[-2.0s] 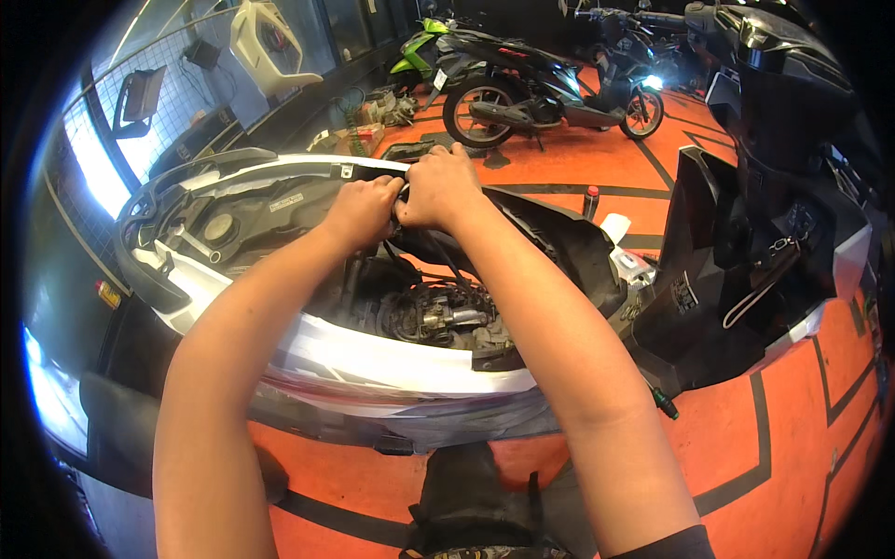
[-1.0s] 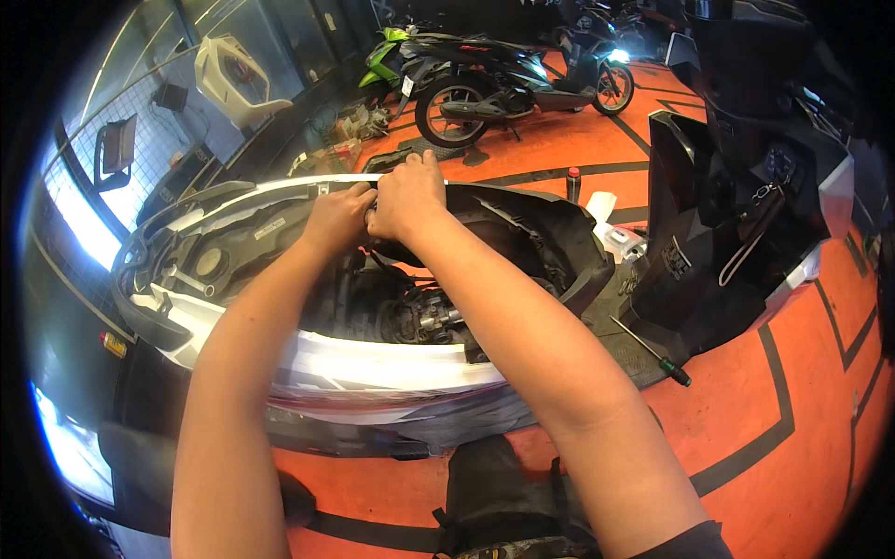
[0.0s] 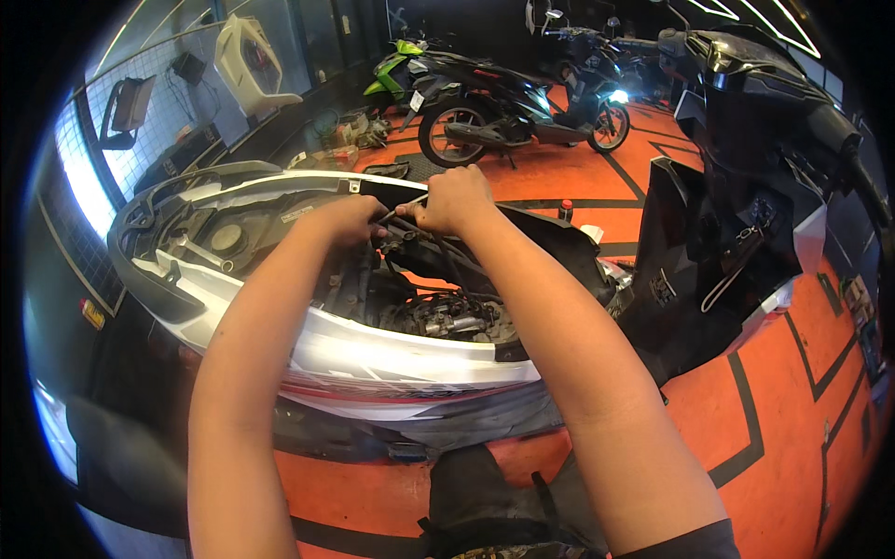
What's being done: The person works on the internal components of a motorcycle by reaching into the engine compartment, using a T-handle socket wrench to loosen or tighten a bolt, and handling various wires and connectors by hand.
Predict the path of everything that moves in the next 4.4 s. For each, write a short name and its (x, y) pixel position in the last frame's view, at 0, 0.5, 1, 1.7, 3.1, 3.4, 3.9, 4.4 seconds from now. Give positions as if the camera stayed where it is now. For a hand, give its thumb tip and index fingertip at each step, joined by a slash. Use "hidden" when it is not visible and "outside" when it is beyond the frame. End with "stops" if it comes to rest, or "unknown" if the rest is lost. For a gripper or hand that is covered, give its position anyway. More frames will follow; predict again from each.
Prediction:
metal T-handle socket wrench: (431, 245) (435, 245) (439, 248) (439, 250) (452, 253) (461, 252) (458, 246) (449, 275)
left hand: (385, 238)/(386, 227) (365, 233)/(377, 219) (361, 228)/(377, 214) (359, 230)/(377, 211) (408, 240)/(391, 230) (419, 232)/(401, 229) (416, 221)/(398, 220) (383, 286)/(356, 270)
right hand: (398, 218)/(441, 202) (395, 215)/(443, 200) (398, 214)/(439, 201) (395, 212)/(441, 199) (435, 227)/(444, 213) (441, 221)/(451, 209) (436, 209)/(440, 199) (399, 260)/(418, 239)

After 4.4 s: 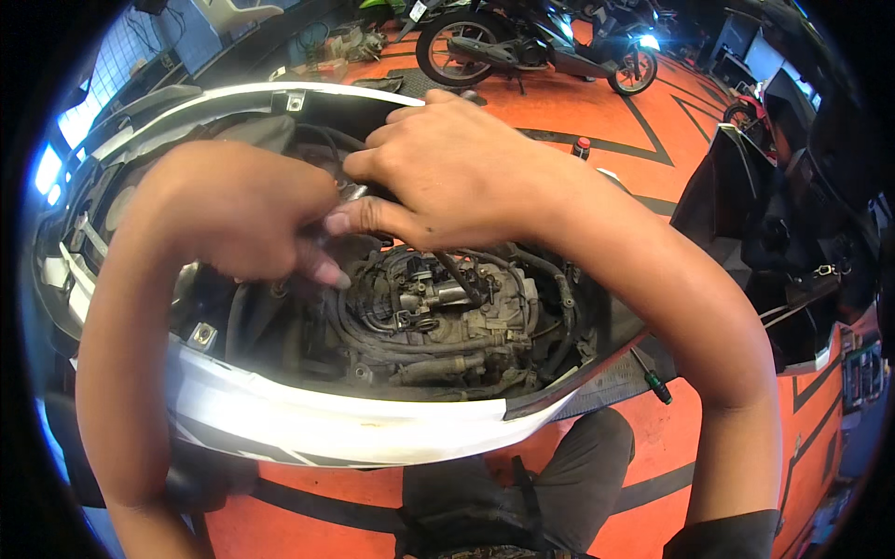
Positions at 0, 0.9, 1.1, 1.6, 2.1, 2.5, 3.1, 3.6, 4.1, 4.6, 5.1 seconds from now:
metal T-handle socket wrench: (436, 252) (344, 201) (340, 185) outside (674, 361) (599, 404) hidden hidden hidden (545, 131) (545, 131)
left hand: (324, 273)/(284, 242) (312, 230)/(317, 208) (310, 217)/(311, 195) (217, 40)/(251, 65) (371, 250)/(347, 220) (343, 283)/(315, 269) (338, 326)/(316, 303) (353, 379)/(334, 354) (407, 412)/(378, 387) (402, 355)/(375, 345) (428, 342)/(403, 327)
right hand: (351, 227)/(389, 183) (363, 195)/(388, 183) (356, 184)/(378, 168) (554, 39)/(576, 34) (699, 410)/(686, 398) (629, 382)/(617, 382) (617, 381)/(622, 376) (524, 279)/(518, 260) (447, 295)/(446, 299) (453, 306)/(448, 285) (449, 312)/(447, 285)

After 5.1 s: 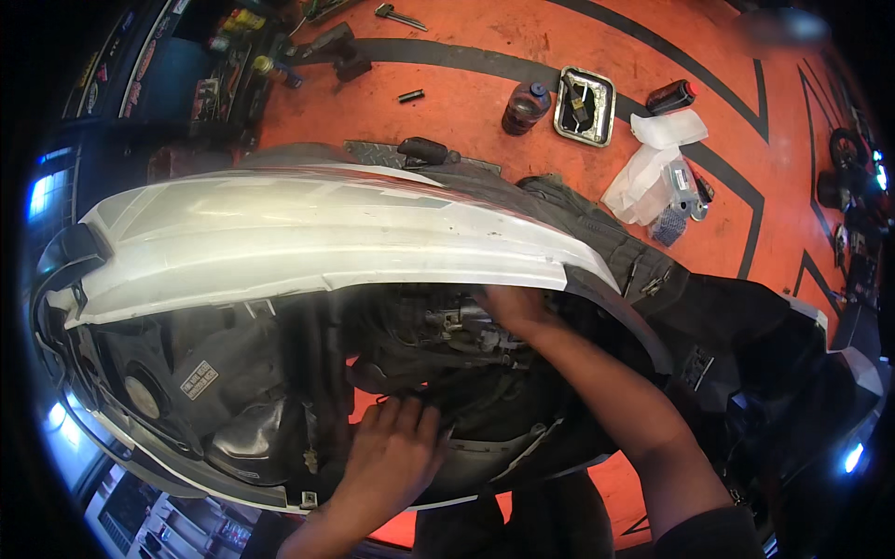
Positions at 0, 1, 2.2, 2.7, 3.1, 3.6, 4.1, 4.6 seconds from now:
left hand: (443, 440)/(426, 421) (192, 479)/(158, 441) (194, 474)/(173, 448) (192, 474)/(171, 450) (185, 481)/(161, 450) (183, 477)/(159, 439) (185, 489)/(161, 453) (196, 480)/(173, 450)
right hand: (472, 293)/(476, 258) (486, 289)/(487, 271) (493, 296)/(496, 276) (489, 303)/(496, 276) (488, 304)/(489, 279) (477, 305)/(474, 280) (486, 296)/(484, 274) (492, 263)/(500, 240)

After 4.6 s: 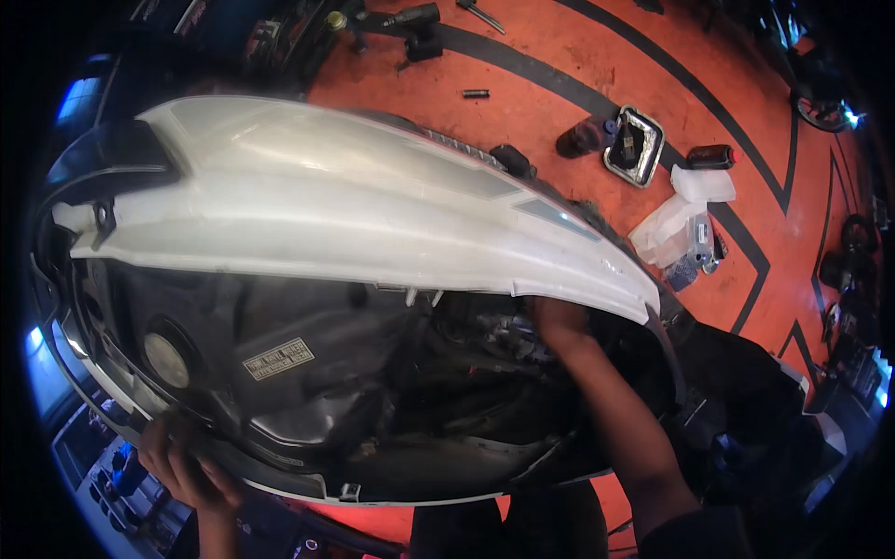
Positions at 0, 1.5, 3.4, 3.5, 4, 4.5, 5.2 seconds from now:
left hand: (204, 456)/(179, 418) (231, 413)/(209, 396) (178, 426)/(172, 397) (178, 427)/(172, 398) (176, 425)/(173, 398) (176, 427)/(170, 398) (212, 432)/(203, 415)
right hand: (529, 279)/(539, 259) (541, 281)/(539, 262) (527, 385)/(531, 370) (525, 384)/(531, 371) (514, 352)/(528, 352) (515, 371)/(533, 322) (520, 367)/(539, 340)

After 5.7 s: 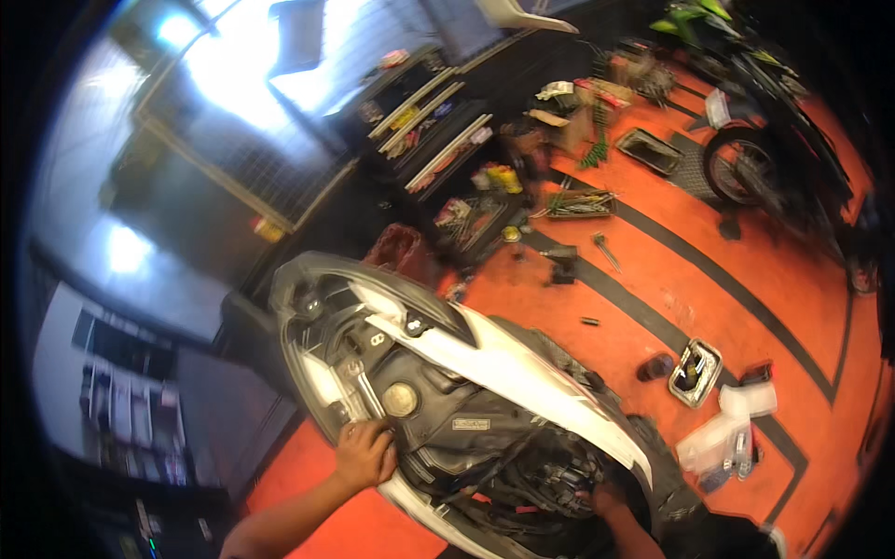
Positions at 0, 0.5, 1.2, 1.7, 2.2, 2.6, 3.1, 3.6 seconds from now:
left hand: (393, 446)/(392, 434) (438, 445)/(425, 430) (386, 437)/(386, 422) (371, 426)/(363, 402) (368, 416)/(362, 391) (384, 415)/(379, 398) (415, 439)/(407, 412) (407, 445)/(403, 412)
right hand: (575, 496)/(597, 497) (600, 479)/(618, 477) (581, 497)/(593, 500) (573, 487)/(575, 501) (569, 485)/(568, 497) (567, 544)/(578, 539) outside outside

